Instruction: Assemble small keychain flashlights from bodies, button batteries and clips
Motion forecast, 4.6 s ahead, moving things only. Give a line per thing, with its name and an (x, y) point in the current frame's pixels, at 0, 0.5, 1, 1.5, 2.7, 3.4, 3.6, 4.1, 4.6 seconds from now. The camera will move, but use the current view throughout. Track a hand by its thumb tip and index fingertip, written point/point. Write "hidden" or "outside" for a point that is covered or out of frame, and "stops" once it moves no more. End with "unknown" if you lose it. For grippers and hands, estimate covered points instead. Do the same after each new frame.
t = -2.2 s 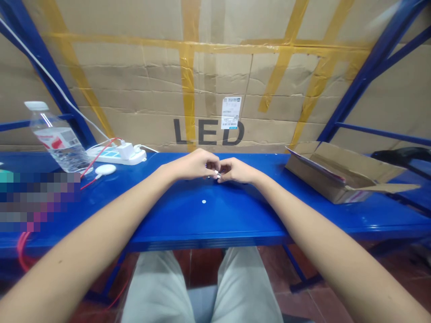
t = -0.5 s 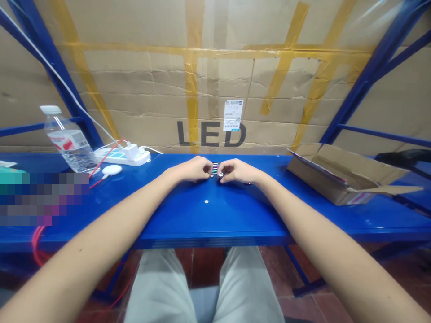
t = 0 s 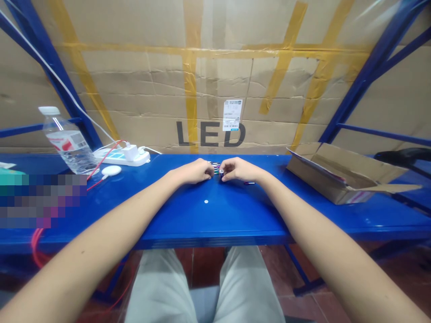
purple flashlight body: (222, 173) (222, 171) (221, 169) (214, 166) (206, 153) (215, 157) (216, 160) stops
left hand: (208, 177)/(212, 180) (213, 172)/(217, 171) (217, 169)/(217, 167) (215, 173)/(213, 172) (209, 155)/(211, 153) (214, 154)/(214, 164) (215, 158)/(216, 163) stops
right hand: (223, 181)/(222, 174) (224, 181)/(222, 174) (222, 180)/(221, 173) (209, 178)/(216, 165) (219, 155)/(222, 155) (220, 158)/(220, 158) (222, 159)/(220, 163) (221, 162)/(225, 169) (221, 162)/(225, 169)

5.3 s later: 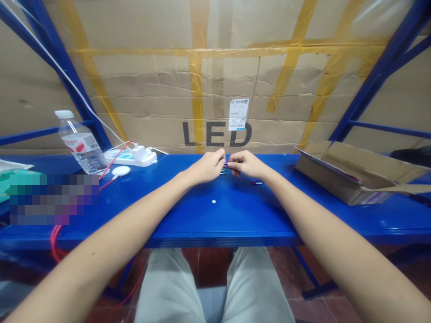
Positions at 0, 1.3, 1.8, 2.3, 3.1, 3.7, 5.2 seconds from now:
purple flashlight body: (226, 164) (226, 163) (223, 161) (223, 163) (219, 162) (205, 165) (212, 168)
purple end cap with clip: (257, 183) (257, 183) (257, 183) (250, 181) (225, 165) (215, 173) (218, 171)
left hand: (224, 161)/(224, 165) (227, 162)/(230, 166) (225, 159)/(227, 162) (225, 163)/(226, 164) (219, 160)/(219, 162) (207, 168)/(209, 167) (210, 171)/(213, 171)
right hand: (225, 165)/(232, 170) (225, 164)/(234, 168) (235, 169)/(240, 169) (253, 185)/(252, 182) (223, 169)/(228, 165) (217, 176)/(215, 176) (220, 174)/(217, 177)

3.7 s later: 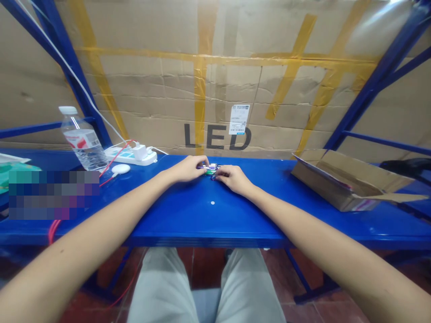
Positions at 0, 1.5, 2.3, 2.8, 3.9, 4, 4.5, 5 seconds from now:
purple flashlight body: (205, 167) (212, 169) (215, 169) (211, 170) (216, 168) (216, 168) (215, 172) (216, 172)
purple end cap with clip: (215, 175) (218, 173) (219, 171) (218, 173) (225, 179) (226, 180) hidden hidden
left hand: (207, 169)/(209, 168) (210, 172)/(213, 173) (211, 171)/(216, 173) (209, 173)/(212, 174) (214, 165)/(215, 163) (216, 166)/(216, 164) (205, 143)/(217, 151) (192, 138)/(215, 152)

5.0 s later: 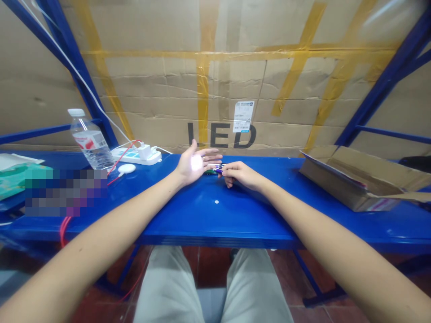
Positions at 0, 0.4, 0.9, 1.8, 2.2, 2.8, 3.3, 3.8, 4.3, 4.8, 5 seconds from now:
purple flashlight body: (220, 170) (219, 172) (219, 170) (219, 171) (219, 172) (220, 171) (220, 170) (222, 170) (224, 167) (217, 159) (215, 159)
left hand: (195, 137)/(219, 150) (198, 138)/(218, 152) (197, 138)/(216, 152) (195, 136)/(216, 151) (195, 137)/(217, 151) (196, 136)/(217, 151) (197, 138)/(217, 152) (199, 138)/(217, 155) (220, 167)/(219, 162) (210, 162)/(211, 160) (207, 162)/(209, 160)
right hand: (221, 174)/(221, 178) (222, 175)/(221, 179) (221, 174)/(220, 178) (222, 174)/(223, 178) (222, 174)/(222, 178) (223, 173)/(224, 175) (223, 173)/(225, 175) (223, 172)/(227, 175) (226, 169)/(221, 169) (232, 161)/(232, 159) (231, 160)/(232, 160)

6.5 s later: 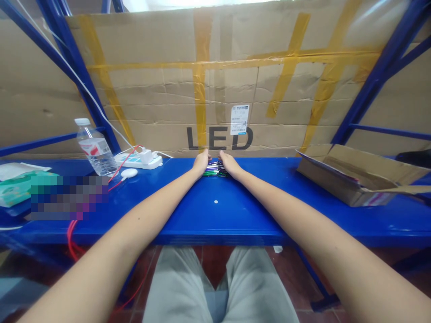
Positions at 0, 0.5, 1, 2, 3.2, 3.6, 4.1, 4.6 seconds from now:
green flashlight body: (211, 174) (211, 174) (211, 174) (211, 174) (211, 174) (211, 174) (213, 172) (219, 165)
green end cap with clip: (222, 175) (222, 175) (222, 175) (222, 175) (222, 175) (222, 175) (224, 170) (226, 165)
left hand: (206, 148)/(212, 157) (206, 143)/(213, 155) (205, 146)/(209, 155) (198, 165)/(198, 162) (212, 180)/(212, 174) (215, 175)/(214, 172) (211, 179)/(210, 178) (220, 166)/(218, 164)
right hand: (220, 150)/(215, 159) (220, 149)/(217, 159) (227, 150)/(224, 157) (243, 167)/(243, 165) (240, 169)/(241, 166) (231, 165)/(232, 167) (220, 176)/(222, 176) (222, 168)/(227, 168)

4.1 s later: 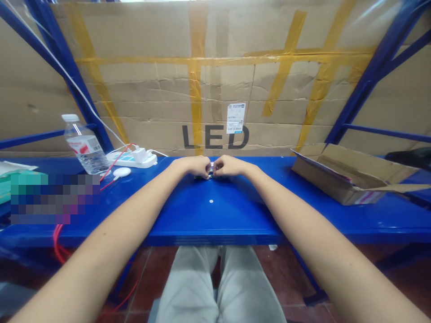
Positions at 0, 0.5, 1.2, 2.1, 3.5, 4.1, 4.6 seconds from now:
green flashlight body: (209, 171) (214, 164) (213, 160) (208, 164) (210, 170) (198, 176) (188, 182)
green end cap with clip: (220, 169) (221, 164) (219, 159) (222, 159) (226, 167) (229, 170) (233, 180)
left hand: (207, 178)/(205, 177) (215, 165)/(213, 163) (214, 158)/(213, 161) (216, 162)/(211, 165) (205, 176)/(208, 177) (190, 172)/(194, 171) (196, 181)/(192, 182)
right hand: (216, 175)/(218, 175) (217, 167)/(222, 167) (214, 161)/(221, 163) (220, 162)/(220, 165) (226, 170)/(228, 172) (226, 171)/(224, 170) (228, 180)/(229, 179)

